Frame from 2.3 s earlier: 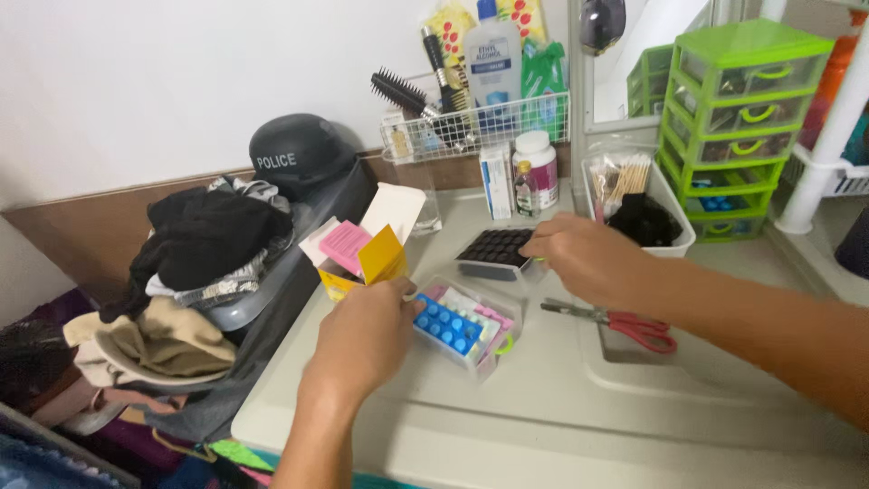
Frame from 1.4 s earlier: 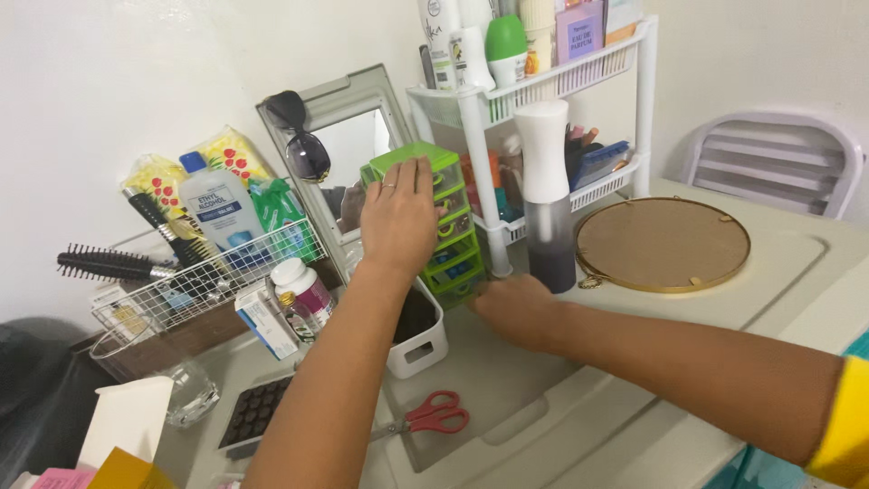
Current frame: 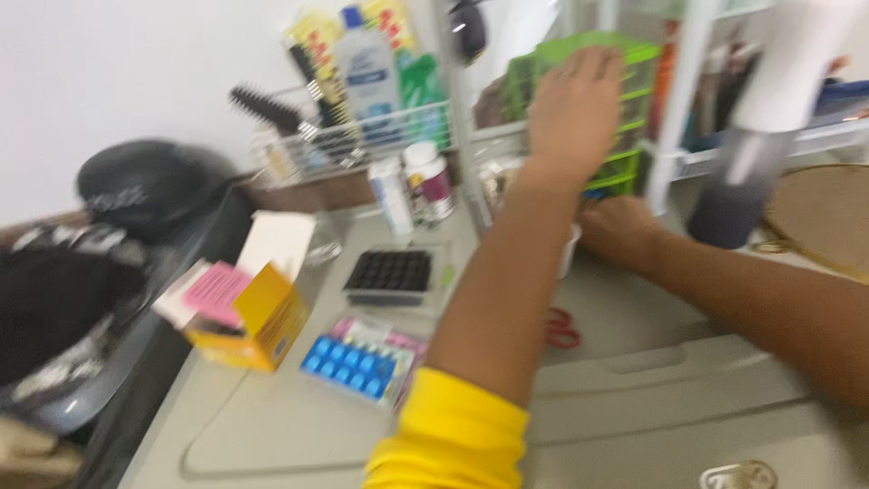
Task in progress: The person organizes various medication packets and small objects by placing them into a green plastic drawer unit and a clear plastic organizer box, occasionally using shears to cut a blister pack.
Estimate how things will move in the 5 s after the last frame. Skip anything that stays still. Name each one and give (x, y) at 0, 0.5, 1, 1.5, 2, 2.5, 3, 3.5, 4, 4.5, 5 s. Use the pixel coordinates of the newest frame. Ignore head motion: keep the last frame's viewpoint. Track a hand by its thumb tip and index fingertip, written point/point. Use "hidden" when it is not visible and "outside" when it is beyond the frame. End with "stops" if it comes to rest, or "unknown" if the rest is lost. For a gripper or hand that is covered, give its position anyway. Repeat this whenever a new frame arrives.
clear drawer with pink sachets: (369, 363) (369, 363) (369, 363) (369, 363) (369, 363) (375, 371) (353, 350) (360, 317) stops
clear drawer with jewelry: (597, 204) (601, 211) (606, 218) (641, 236) (669, 277) (523, 340) (383, 438) (363, 427) (344, 411) (322, 387) (322, 387)
blue blister pack: (349, 367) (349, 367) (349, 367) (349, 367) (349, 367) (352, 362) (331, 364) (294, 308) stops
white and purple foil-backed blister pack: hidden hidden hidden (651, 225) (688, 253) (524, 327) (380, 422) (377, 402) (335, 383) (372, 320) (417, 307)
green packet: hidden hidden hidden (648, 231) (690, 267) (507, 358) (352, 473) (337, 421) (337, 421) (329, 387) (309, 322)
pearl bracelet: hidden hidden hidden hidden hidden (487, 370) outside (330, 453) (308, 413) (285, 373) (285, 373)
left hand: (601, 91)/(611, 54) (600, 105)/(605, 73) (602, 86)/(614, 44) (613, 94)/(631, 45) (607, 97)/(622, 24) (352, 363)/(349, 326) (295, 370)/(286, 351) (352, 466)/(352, 429) (307, 426)/(313, 417) (323, 433)/(326, 394) (295, 342)/(301, 336)
right hand: (593, 235)/(597, 234) (593, 236)/(595, 231) (625, 251)/(626, 247) (659, 282)/(644, 246) (717, 325)/(707, 305) (612, 360)/(582, 343) (498, 443)/(453, 433) (462, 360)/(433, 343) (371, 410)/(370, 390) (376, 312)/(373, 313) (415, 294)/(395, 296)

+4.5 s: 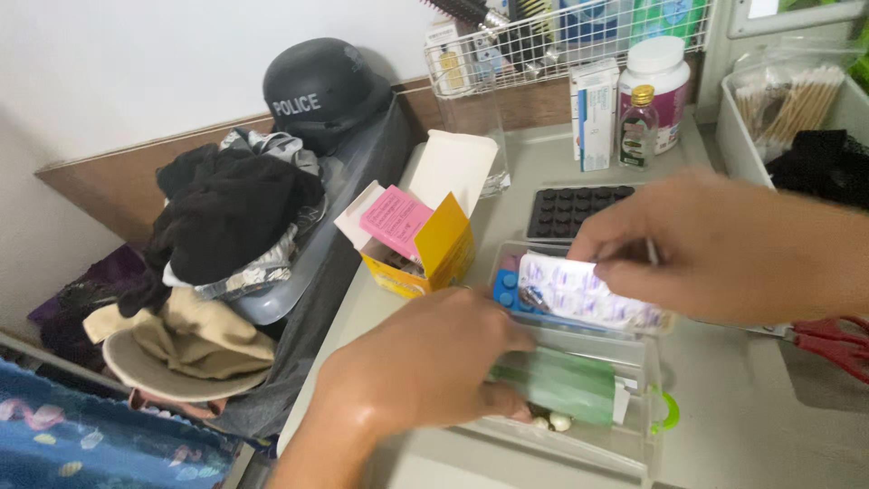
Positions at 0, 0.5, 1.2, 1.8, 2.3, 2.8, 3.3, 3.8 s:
white and purple foil-backed blister pack: (595, 295) (658, 289) (617, 351) (617, 351) (617, 351) (650, 270) (665, 261) (656, 256)
green packet: (559, 383) (547, 294) (523, 280) (528, 288) (514, 290) (570, 347) (576, 380) (564, 374)
left hand: (520, 418)/(518, 367) (494, 301)/(499, 295) (494, 299)/(486, 299) (499, 300)/(498, 305) (503, 294)/(490, 292) (545, 367)/(545, 360) (548, 406)/(554, 362) (535, 391)/(535, 367)
right hand: (600, 285)/(584, 282) (660, 271)/(613, 265) (592, 303)/(575, 260) (565, 258)/(534, 237) (594, 310)/(592, 276) (691, 275)/(669, 250) (713, 248)/(695, 234) (707, 248)/(685, 229)

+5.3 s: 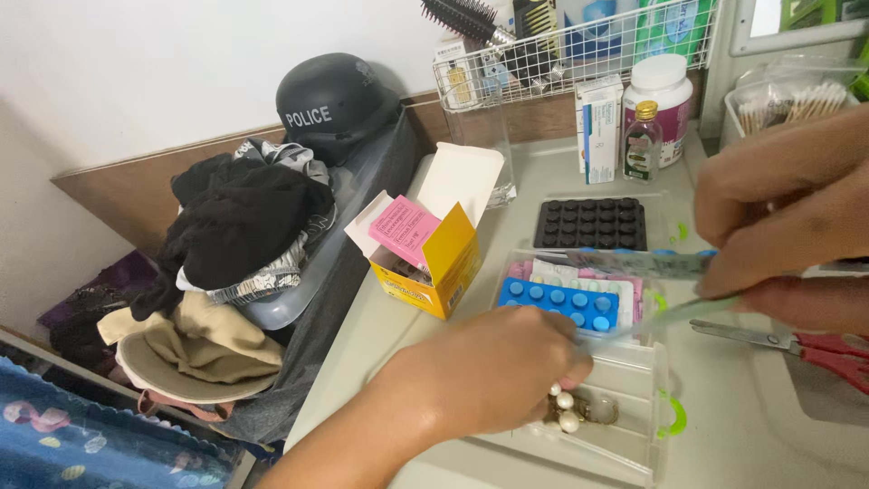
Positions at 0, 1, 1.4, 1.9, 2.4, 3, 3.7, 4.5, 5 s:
white and purple foil-backed blister pack: (627, 261) (593, 296) (563, 300) (648, 214) (622, 257) (610, 299) (606, 349) (471, 447) (515, 402)
green packet: (659, 321) (580, 394) (576, 389) (604, 393) stops
pearl bracelet: (563, 407) (513, 365) (498, 344) (528, 385) (551, 406) stops
red-handled scissors: (801, 345) (801, 345) (801, 345) (801, 345) (801, 345) (801, 345) (791, 337) (784, 319) (689, 293)
left hand: (544, 409)/(558, 388) (510, 354)/(532, 328) (497, 331)/(517, 308) (520, 375)/(553, 356) (534, 294)/(538, 275) (583, 318)/(575, 297) (566, 360)/(561, 335) (460, 447)/(428, 405) (510, 406)/(461, 320)
right hand: (752, 299)/(719, 294) (727, 371)/(671, 333) (605, 409)/(614, 344) (629, 274)/(682, 262) (664, 259)/(647, 248) (745, 317)/(732, 288) (853, 354)/(846, 340) (802, 310)/(773, 277) (725, 327)/(674, 274)

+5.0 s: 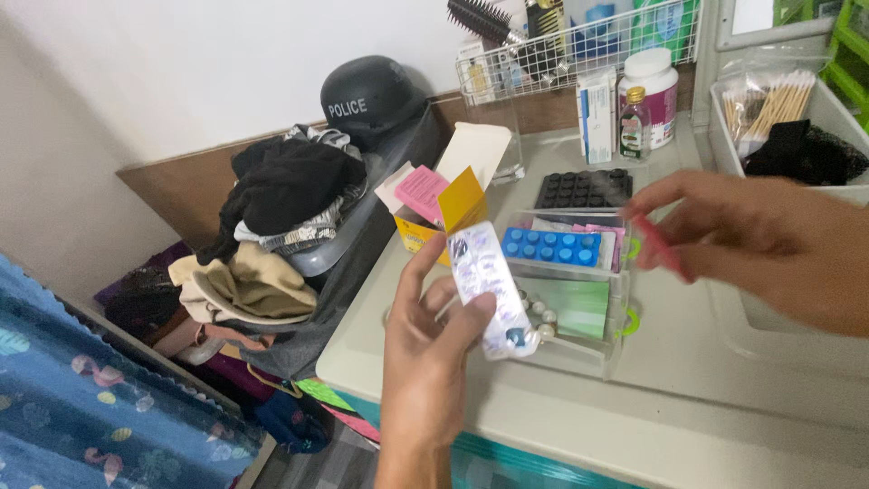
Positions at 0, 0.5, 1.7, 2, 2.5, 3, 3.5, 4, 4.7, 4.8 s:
white and purple foil-backed blister pack: (490, 291) (556, 271) (574, 275) (571, 276) (570, 277) (577, 281) (572, 267) (570, 264) (524, 244) (527, 252)
red-handled scissors: (649, 239) (643, 224) (625, 252) (622, 254) (623, 255) (623, 257) (632, 240) (629, 240) (643, 264) (640, 264)
left hand: (488, 298)/(456, 241) (522, 268)/(520, 263) (553, 272)/(541, 223) (548, 270)/(540, 224) (546, 272)/(538, 225) (555, 271)/(551, 229) (552, 265)/(546, 243) (545, 257)/(540, 228) (514, 232)/(513, 227) (519, 236)/(518, 235)
right hand: (671, 259)/(635, 221) (673, 250)/(635, 246) (631, 310)/(614, 264) (626, 314)/(611, 266) (626, 317)/(612, 269) (627, 317)/(613, 274) (633, 299)/(619, 263) (632, 301)/(617, 257) (659, 273)/(647, 280) (657, 278)/(648, 282)

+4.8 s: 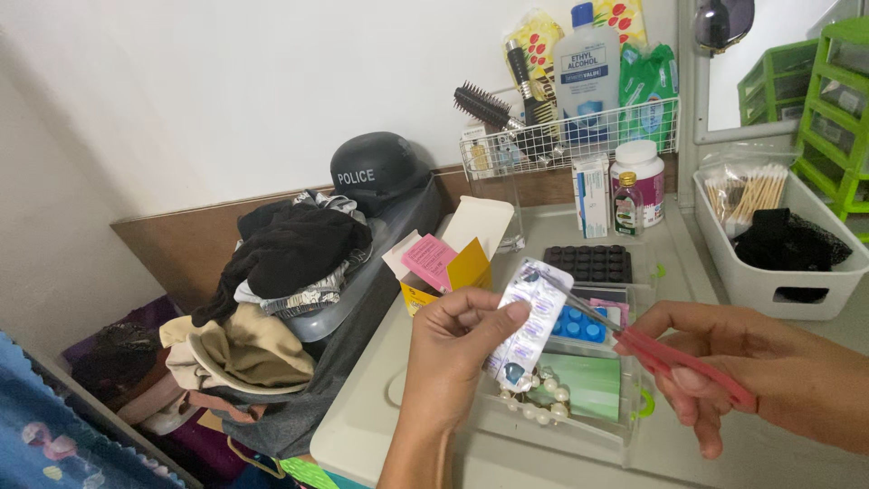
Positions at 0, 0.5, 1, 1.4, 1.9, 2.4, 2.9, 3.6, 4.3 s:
clear drawer with jewelry: (568, 395) (568, 395) (568, 395) (568, 395) (568, 395) (568, 395) (568, 395) (568, 395) (499, 381)
white and purple foil-backed blister pack: (527, 326) (530, 330) (532, 331) (532, 333) (531, 341) (537, 353) (536, 374) (552, 350) (598, 247)
green packet: (584, 384) (584, 384) (584, 384) (584, 384) (584, 384) (584, 384) (584, 384) (584, 384) (516, 386)
pearl bracelet: (536, 397) (536, 397) (536, 397) (536, 397) (536, 397) (536, 397) (536, 397) (536, 397) (465, 378)
red-handled scissors: (633, 338) (628, 345) (627, 345) (630, 347) (634, 354) (630, 362) (624, 372) (632, 346) (683, 252)
left hand: (518, 311)/(517, 309) (521, 313)/(519, 315) (522, 315)/(520, 315) (523, 317)/(521, 318) (525, 325)/(522, 321) (534, 335)/(533, 335) (540, 349)/(538, 355) (539, 325)/(548, 329) (447, 336)/(444, 332)
right hand: (652, 354)/(642, 357) (646, 365)/(642, 364) (645, 369)/(645, 367) (647, 378)/(650, 371) (658, 391)/(660, 378) (649, 397)/(656, 382) (642, 404)/(650, 396) (672, 383)/(648, 364) (714, 273)/(699, 293)

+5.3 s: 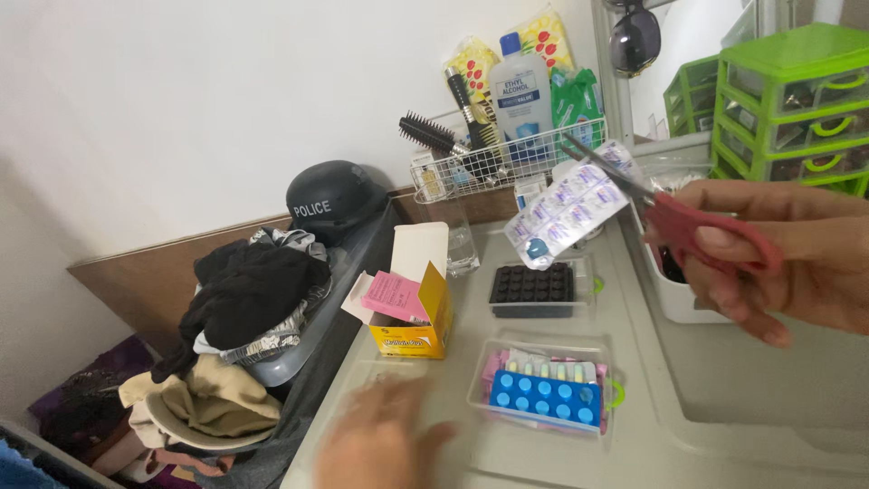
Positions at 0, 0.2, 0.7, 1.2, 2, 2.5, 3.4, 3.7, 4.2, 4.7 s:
clear drawer with pink sachets: (546, 387) (546, 387) (546, 387) (546, 387) (546, 387) (546, 387) (539, 421) (512, 402) (501, 354) (526, 323)
clear drawer with jewelry: (380, 397) (370, 404) (384, 409) (384, 409) (384, 409) (384, 409) (384, 409) (405, 412) (437, 416) (465, 419)
blue blister pack: (546, 398) (546, 398) (550, 402) (526, 332) (530, 341) (530, 341) (530, 341) (530, 341) hidden hidden
white and purple foil-backed blister pack: (572, 206) (570, 234) (579, 284) (599, 282) (579, 301) (591, 333) (515, 437) stops
green packet: (403, 414) (393, 413) hidden hidden (391, 425) (391, 425) hidden hidden hidden (477, 421)
pearl bracelet: (374, 398) (368, 396) (386, 387) (386, 387) (386, 387) (386, 387) (386, 387) (400, 389) (421, 391) (439, 394)
red-handled scissors: (663, 211) (663, 234) (649, 302) (652, 298) (647, 304) (632, 328) (632, 356) (628, 366) (620, 390) (620, 390)
blister pack of yellow-green capsules: (550, 369) (550, 369) (550, 369) (550, 369) (580, 412) (542, 387) (474, 342) (474, 342) hidden hidden
left hand: (452, 435)/(424, 380) (397, 439)/(379, 402) (534, 416)/(535, 386) (516, 354)/(513, 337) (569, 450)/(546, 408) (540, 385)/(531, 381) (470, 389)/(454, 394) (440, 361)/(423, 377) (421, 336)/(415, 347) (424, 396)/(406, 410)
right hand: (691, 225)/(664, 246) (693, 247)/(667, 264) (682, 319)/(650, 328) (680, 314)/(652, 329) (671, 315)/(648, 327) (640, 329)/(646, 370) (661, 400)/(671, 356) (676, 397)/(648, 370) (520, 310)/(520, 318) (527, 266)/(534, 290)

